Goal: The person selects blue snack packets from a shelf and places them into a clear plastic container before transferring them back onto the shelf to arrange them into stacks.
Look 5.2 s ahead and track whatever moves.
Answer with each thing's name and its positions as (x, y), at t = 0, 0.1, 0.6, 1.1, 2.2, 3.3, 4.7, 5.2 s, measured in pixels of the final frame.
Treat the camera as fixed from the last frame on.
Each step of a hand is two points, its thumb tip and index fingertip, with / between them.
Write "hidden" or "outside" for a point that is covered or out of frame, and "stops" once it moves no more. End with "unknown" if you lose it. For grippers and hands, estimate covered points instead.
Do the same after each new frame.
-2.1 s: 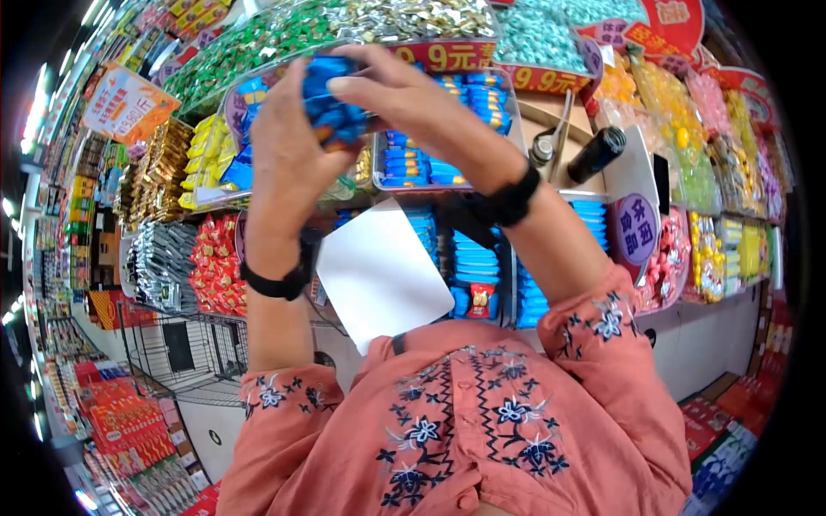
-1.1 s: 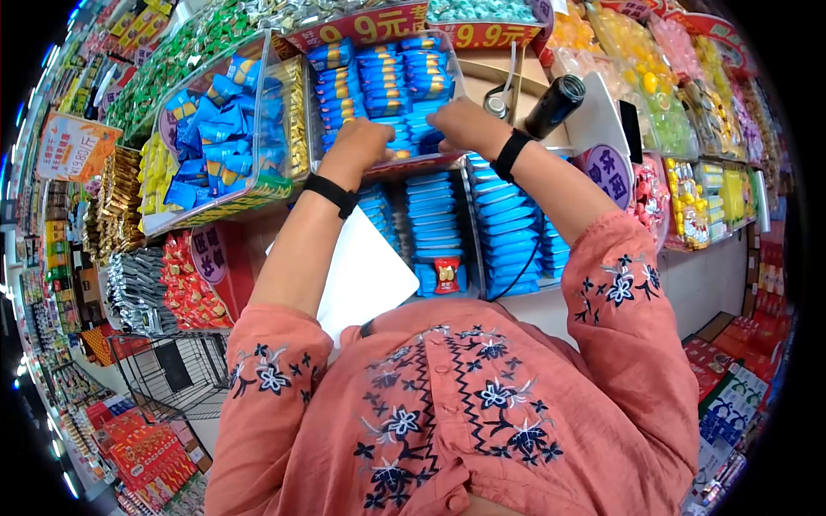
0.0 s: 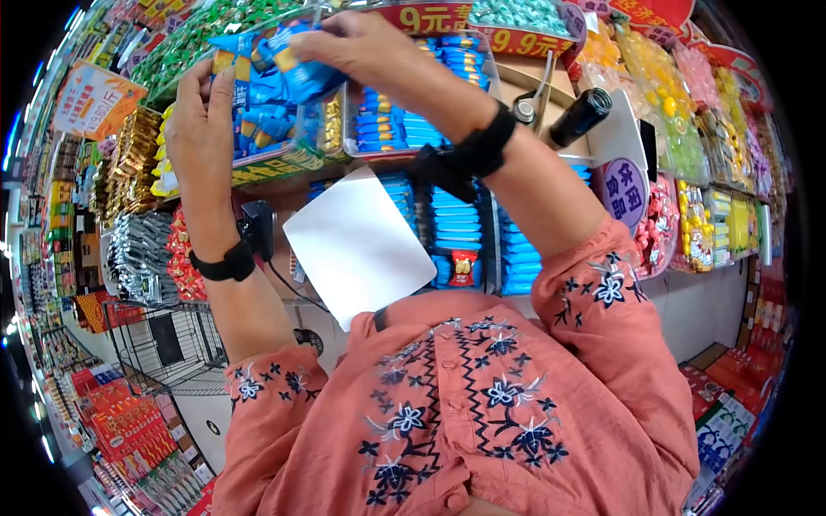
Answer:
bunch of dark blue snack packets: (274, 64) (252, 86) hidden hidden hidden hidden hidden hidden
bunch of dark blue snack packets: hidden hidden hidden (393, 122) (393, 123) (412, 127) (412, 50) hidden
left hand: (228, 70)/(214, 66) (207, 86)/(193, 82) (399, 139)/(389, 109) (389, 122)/(388, 96) (398, 110)/(397, 108) (398, 136)/(391, 100) (431, 70)/(388, 25) (335, 54)/(295, 21)
right hand: (290, 47)/(315, 46) (249, 75)/(276, 67) (412, 101)/(416, 109) (397, 148)/(406, 139) (403, 120)/(401, 117) (428, 133)/(428, 109) (425, 66)/(430, 47) (402, 77)/(404, 65)

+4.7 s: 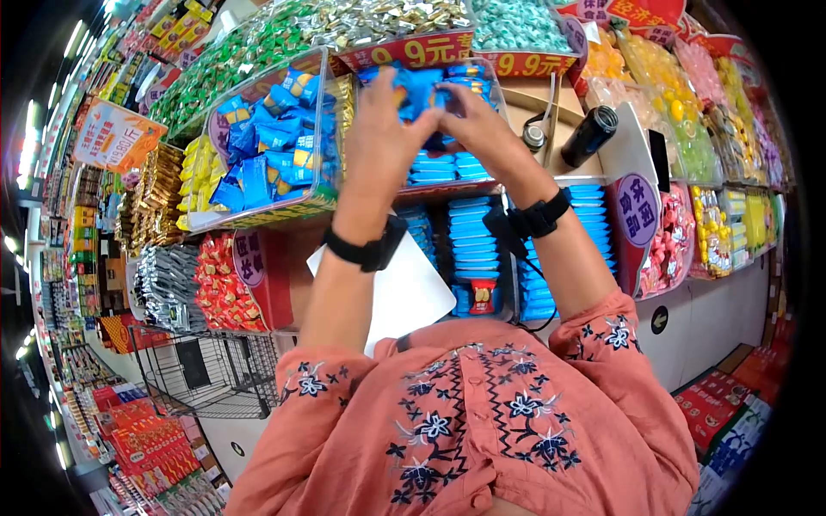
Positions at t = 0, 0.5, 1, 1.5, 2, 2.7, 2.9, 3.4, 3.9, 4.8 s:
stack of dark blue snack packets: (438, 101) (438, 101) (438, 101) (443, 105) (441, 107) (429, 118) (430, 124) (438, 117) (450, 99) (265, 129)
left hand: (435, 113)/(389, 70) (339, 112)/(299, 81) (446, 87)/(428, 71) (445, 79)/(431, 69) (438, 79)/(440, 67) (442, 77)/(429, 64) (448, 82)/(433, 75) (462, 83)/(427, 66) (476, 55)/(433, 47) (391, 46)/(370, 27)
right hand: (428, 109)/(433, 86) (410, 117)/(412, 103) (463, 133)/(460, 136) (444, 128)/(444, 130) (446, 127)/(455, 127) (445, 128)/(441, 131) (442, 129)/(440, 134) (447, 123)/(448, 127) (452, 112)/(461, 105) (421, 118)/(423, 117)

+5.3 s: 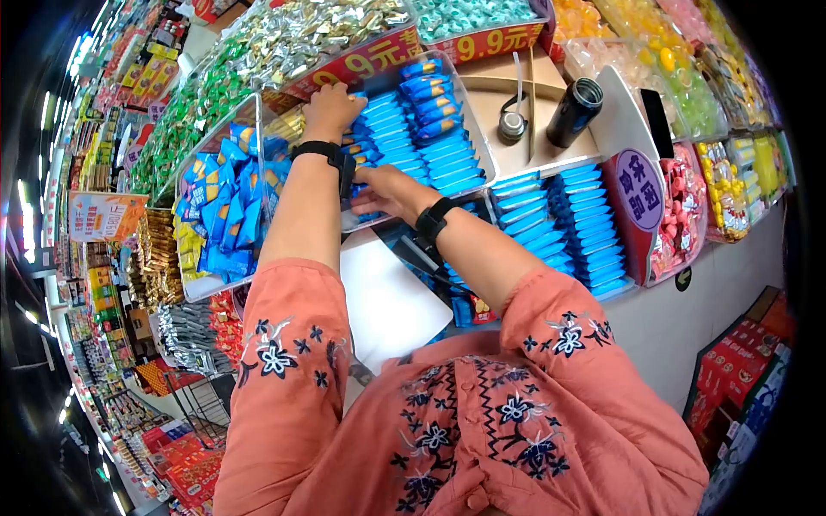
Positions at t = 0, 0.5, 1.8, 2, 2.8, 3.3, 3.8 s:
bunch of dark blue snack packets: (351, 150) (355, 151) (378, 140) (373, 127) (206, 198) (227, 187) (227, 187)
left hand: (363, 100)/(342, 89) (373, 106)/(339, 91) (395, 93)/(378, 108) (387, 73)/(365, 85) (153, 187)/(162, 184) (359, 125)/(338, 104) (376, 122)/(356, 102)
right hand: (348, 171)/(351, 183) (355, 163)/(359, 173) (383, 136)/(390, 139) (382, 129)/(402, 120) (206, 232)/(216, 169) (404, 149)/(410, 137) (436, 136)/(449, 132)

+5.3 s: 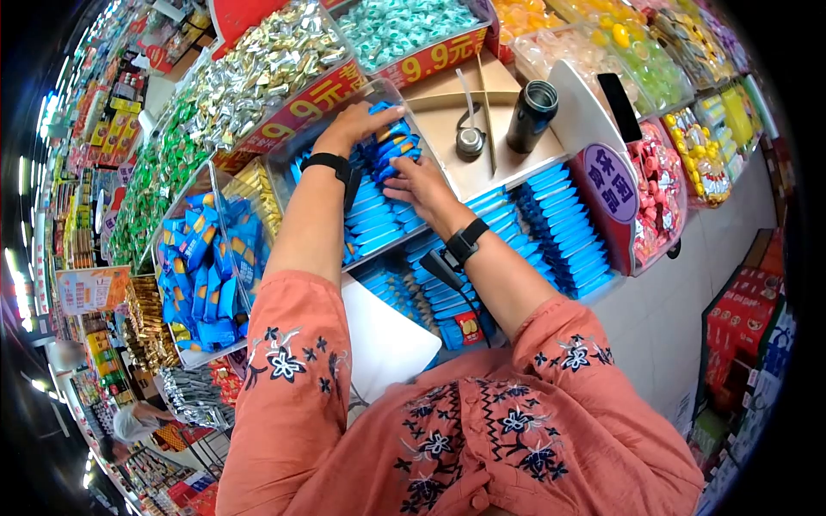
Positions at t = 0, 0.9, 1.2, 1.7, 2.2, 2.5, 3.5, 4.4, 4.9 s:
stack of dark blue snack packets: (391, 142) (346, 163) (215, 257) (185, 267) stops
light blue and white cracker packet: hidden hidden hidden hidden hidden hidden (366, 226) (410, 342) (407, 335)
left hand: (402, 113)/(376, 124) (331, 157)/(282, 149) (166, 281)/(149, 263) (159, 306)/(133, 294) (214, 390)/(206, 379) (329, 287)/(329, 278) (355, 212)/(343, 206) (361, 342)/(371, 341) (356, 328)/(370, 329)
right hand: (393, 158)/(395, 155) (351, 198)/(353, 178) (220, 319)/(216, 278) (198, 302)/(190, 274) (307, 372)/(298, 346) (458, 349)/(450, 328) (502, 365)/(492, 350) (446, 339)/(432, 324) (440, 332)/(429, 325)

